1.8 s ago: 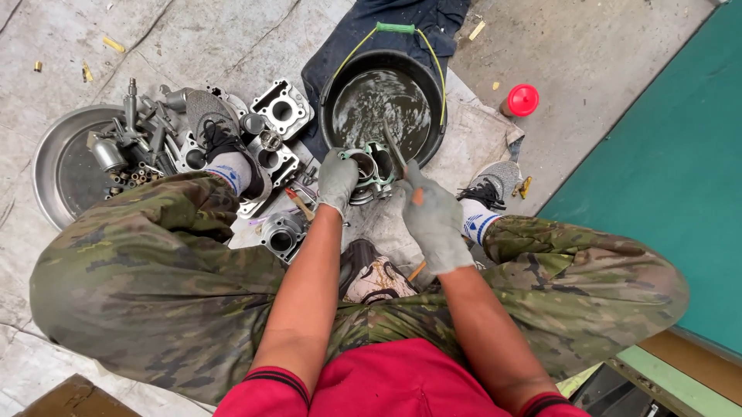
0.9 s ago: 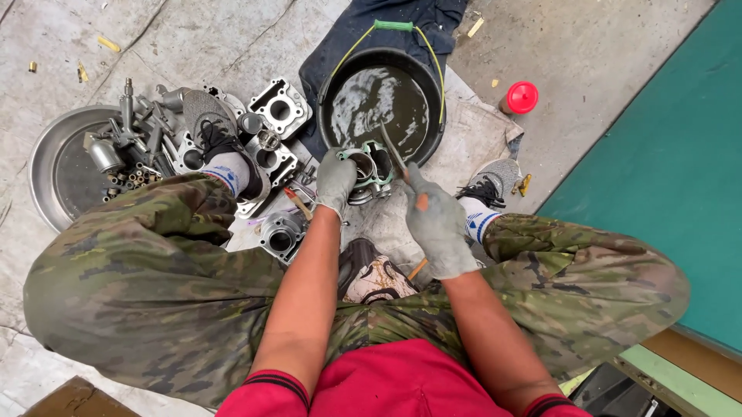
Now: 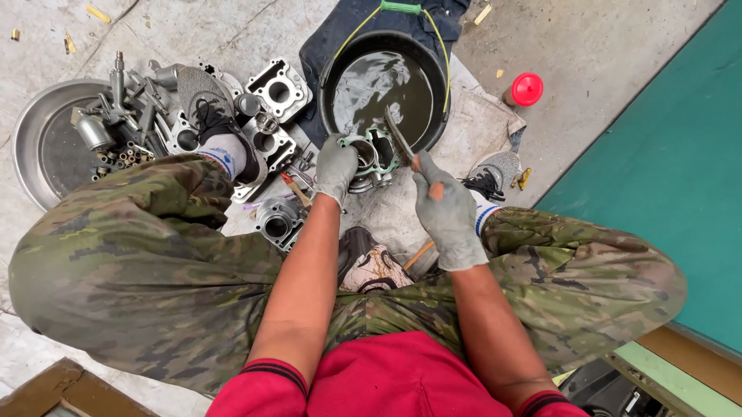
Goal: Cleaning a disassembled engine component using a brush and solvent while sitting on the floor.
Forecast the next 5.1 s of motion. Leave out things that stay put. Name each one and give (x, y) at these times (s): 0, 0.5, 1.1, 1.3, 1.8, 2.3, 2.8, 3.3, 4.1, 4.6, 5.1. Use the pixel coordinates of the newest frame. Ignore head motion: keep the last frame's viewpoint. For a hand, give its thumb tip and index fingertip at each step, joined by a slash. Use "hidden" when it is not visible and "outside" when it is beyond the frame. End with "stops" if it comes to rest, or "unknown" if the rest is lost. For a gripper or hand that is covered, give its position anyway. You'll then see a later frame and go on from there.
long-handled scrubbing brush: (402, 141) (404, 148) (401, 133) (419, 116) (410, 131) (399, 144) (397, 131) (396, 141) (420, 126) (401, 130) (399, 141)
right hand: (415, 179)/(419, 156) (415, 189)/(419, 161) (402, 167)/(403, 141) (426, 151)/(427, 130) (419, 170)/(424, 147) (407, 187)/(409, 162) (398, 173)/(405, 147) (401, 186)/(403, 156) (427, 152)/(432, 135) (404, 179)/(409, 153) (402, 189)/(407, 162)

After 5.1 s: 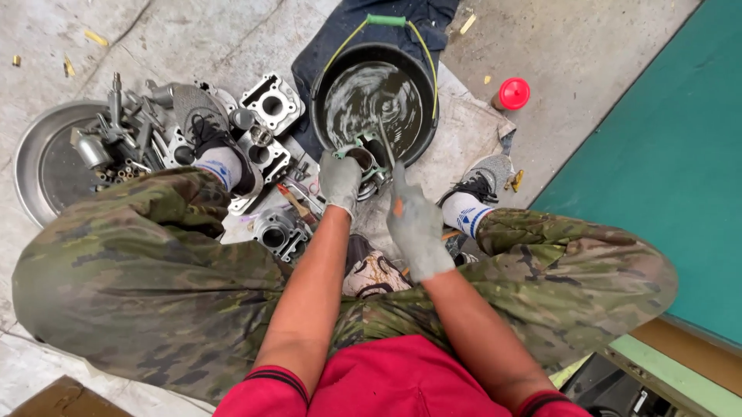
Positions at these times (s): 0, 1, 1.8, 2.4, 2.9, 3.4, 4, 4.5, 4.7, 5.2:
long-handled scrubbing brush: (388, 148) (405, 133) (397, 126) (388, 125) (362, 141) (358, 133) (385, 131) (396, 134) (386, 143) (386, 143)
left hand: (353, 156)/(341, 153) (346, 160)/(337, 153) (342, 158)/(336, 149) (347, 156)/(335, 151) (347, 153)/(338, 149) (348, 153)/(338, 149) (344, 159)/(335, 155) (339, 163)/(329, 154) stops
right hand: (393, 195)/(396, 169) (410, 179)/(416, 154) (406, 160)/(409, 139) (395, 165)/(396, 142) (377, 177)/(373, 155) (376, 170)/(369, 145) (394, 168)/(398, 142) (404, 163)/(408, 146) (390, 179)/(392, 158) (388, 171)/(394, 162)

